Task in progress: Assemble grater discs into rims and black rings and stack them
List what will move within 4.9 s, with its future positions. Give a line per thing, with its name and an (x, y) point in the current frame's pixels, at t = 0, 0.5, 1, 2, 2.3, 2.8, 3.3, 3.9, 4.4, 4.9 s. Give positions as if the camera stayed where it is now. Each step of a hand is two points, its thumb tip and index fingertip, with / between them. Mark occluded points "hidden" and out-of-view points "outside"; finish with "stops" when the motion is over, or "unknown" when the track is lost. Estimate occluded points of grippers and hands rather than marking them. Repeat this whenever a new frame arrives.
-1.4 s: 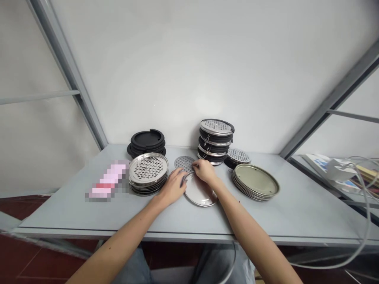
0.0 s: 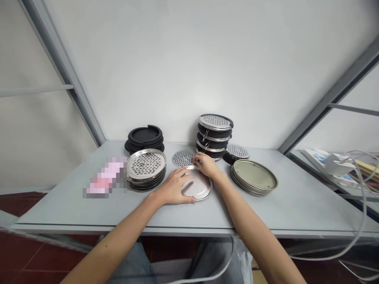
shallow silver tray with red underside: (195, 183) (196, 186) (195, 174) stops
flat perforated grater disc: (184, 159) (183, 159) (186, 163) (201, 164) (196, 173) (194, 171) (197, 172) (197, 168) (196, 170) (195, 171)
left hand: (195, 204)/(196, 180) (195, 207)/(198, 187) (191, 185)/(188, 177) (190, 186)/(183, 162) (190, 186)/(186, 164) (189, 186)/(186, 168) (189, 185)/(187, 166) (189, 185)/(188, 172) stops
right hand: (196, 161)/(193, 163) (195, 160)/(193, 161) (207, 163)/(206, 165) (210, 163)/(208, 160) (207, 176)/(201, 172) (207, 173)/(201, 165) (208, 168)/(205, 163) (210, 163)/(207, 161) (208, 170)/(207, 160) (208, 174)/(204, 164)

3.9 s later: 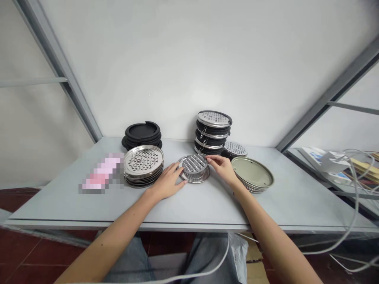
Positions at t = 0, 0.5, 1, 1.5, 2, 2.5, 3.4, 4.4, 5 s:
flat perforated grater disc: (194, 164) (194, 166) (192, 168) (192, 168) (192, 167) (192, 167) (192, 170) (195, 177) (196, 178)
left hand: (186, 182)/(186, 169) (186, 181)/(185, 169) (186, 181)/(183, 169) (185, 181)/(183, 169) (185, 180)/(184, 169) (185, 180)/(184, 169) (188, 183)/(184, 175) (193, 189)/(191, 169) (201, 173)/(197, 163)
right hand: (207, 159)/(205, 158) (206, 166)/(205, 157) (205, 170)/(201, 161) (204, 170)/(201, 165) (204, 169)/(202, 169) (204, 167)/(203, 167) (204, 168)/(203, 170) (202, 168)/(196, 162) (202, 167)/(198, 167)

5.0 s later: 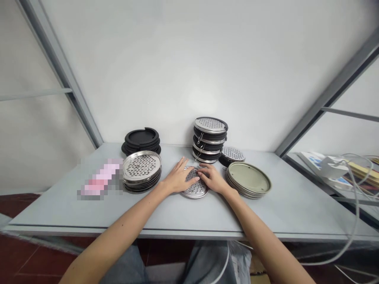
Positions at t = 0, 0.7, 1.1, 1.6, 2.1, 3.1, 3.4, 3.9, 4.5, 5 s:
perforated silver lid with rim: (142, 166) (142, 166) (142, 166) (142, 166) (142, 166) (142, 166) (142, 166) (142, 166) (143, 165) (163, 158)
left hand: (198, 179)/(195, 169) (192, 204)/(190, 170) (192, 202)/(191, 170) (193, 202)/(190, 170) (192, 202)/(191, 170) (195, 188)/(191, 166) (193, 195)/(188, 165) (187, 174)/(182, 155) (162, 168)/(146, 149) (178, 166)/(165, 139)
right hand: (199, 173)/(196, 172) (197, 173)/(195, 171) (193, 175)/(191, 170) (193, 176)/(190, 171) (193, 175)/(189, 171) (202, 169)/(200, 165) (202, 169)/(198, 168) stops

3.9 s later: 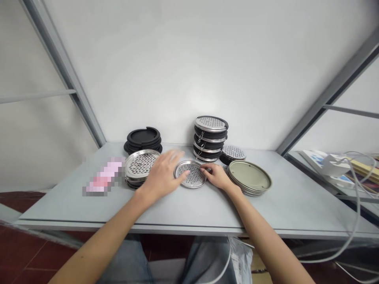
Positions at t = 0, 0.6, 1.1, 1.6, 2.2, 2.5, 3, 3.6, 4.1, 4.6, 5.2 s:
perforated silver lid with rim: (142, 164) (145, 164) (164, 157) (196, 162) (192, 154) (193, 160) (192, 168) (192, 175) (193, 172) (190, 174) (189, 173)
left hand: (187, 172)/(183, 154) (163, 166)/(148, 148) (179, 165)/(166, 138) (204, 177)/(196, 149) (188, 163)/(178, 145) (181, 161)/(181, 153) (182, 161)/(182, 166) (193, 194)/(185, 164) (194, 190)/(184, 159) (193, 192)/(182, 165) (192, 191)/(182, 165)
right hand: (202, 170)/(199, 169) (202, 170)/(199, 170) (200, 169)/(198, 167) (210, 159)/(202, 164) (208, 164)/(204, 158) (209, 166)/(203, 159) (202, 176)/(199, 171) (201, 172)/(201, 164) (203, 167)/(202, 162) (200, 173)/(198, 166) (199, 174)/(197, 166)

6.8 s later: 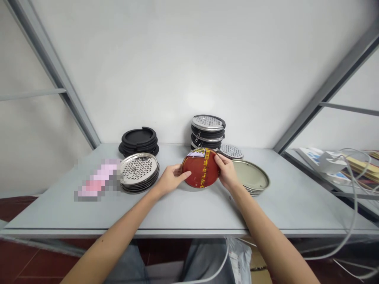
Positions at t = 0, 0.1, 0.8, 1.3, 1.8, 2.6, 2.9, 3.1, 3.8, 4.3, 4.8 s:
shallow silver tray with red underside: (200, 168) (198, 169) (190, 168) (199, 151) hidden hidden hidden hidden hidden hidden hidden
perforated silver lid with rim: hidden hidden hidden hidden (188, 169) (188, 171) (188, 172) (190, 173) (205, 179) stops
left hand: (191, 172)/(193, 169) (191, 172)/(192, 169) (179, 158)/(185, 165) (180, 162)/(174, 150) (190, 178)/(182, 164) (187, 183)/(179, 165) (188, 186)/(180, 167) (190, 189)/(184, 169) (161, 149)/(161, 146) (148, 145)/(146, 141) (150, 145)/(147, 141)
right hand: (215, 155)/(209, 153) (213, 156)/(207, 153) (205, 161)/(198, 168) (213, 159)/(208, 152) (196, 180)/(192, 172) (197, 174)/(195, 170) (196, 175)/(193, 173) (199, 170)/(200, 175) (205, 172)/(202, 171) stops

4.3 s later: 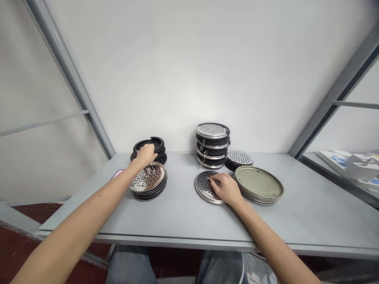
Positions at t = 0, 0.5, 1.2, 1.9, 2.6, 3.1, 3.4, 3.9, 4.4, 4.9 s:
perforated silver lid with rim: (211, 187) (211, 187) (211, 187) (211, 187) (211, 187) (213, 185) (213, 178) (206, 181) (202, 183) (197, 183)
black round holder with raised rim: (149, 146) (149, 146) (156, 143) (191, 181) (191, 181) (184, 180) (184, 184) (191, 186) stops
left hand: (156, 155)/(154, 151) (158, 155)/(155, 150) (162, 148)/(159, 145) (171, 181)/(177, 177) (186, 193)/(190, 190) (179, 193)/(179, 194) (175, 201)/(178, 199) (183, 186)/(188, 187) (192, 208)/(194, 181) (192, 204)/(192, 182)
right hand: (211, 179)/(208, 180) (211, 179)/(208, 180) (211, 180)/(208, 180) (209, 183)/(205, 172) (206, 191)/(202, 172) (209, 199)/(202, 176) (215, 183)/(211, 172) (203, 195)/(198, 186) (207, 183)/(204, 178) (207, 181)/(206, 173)

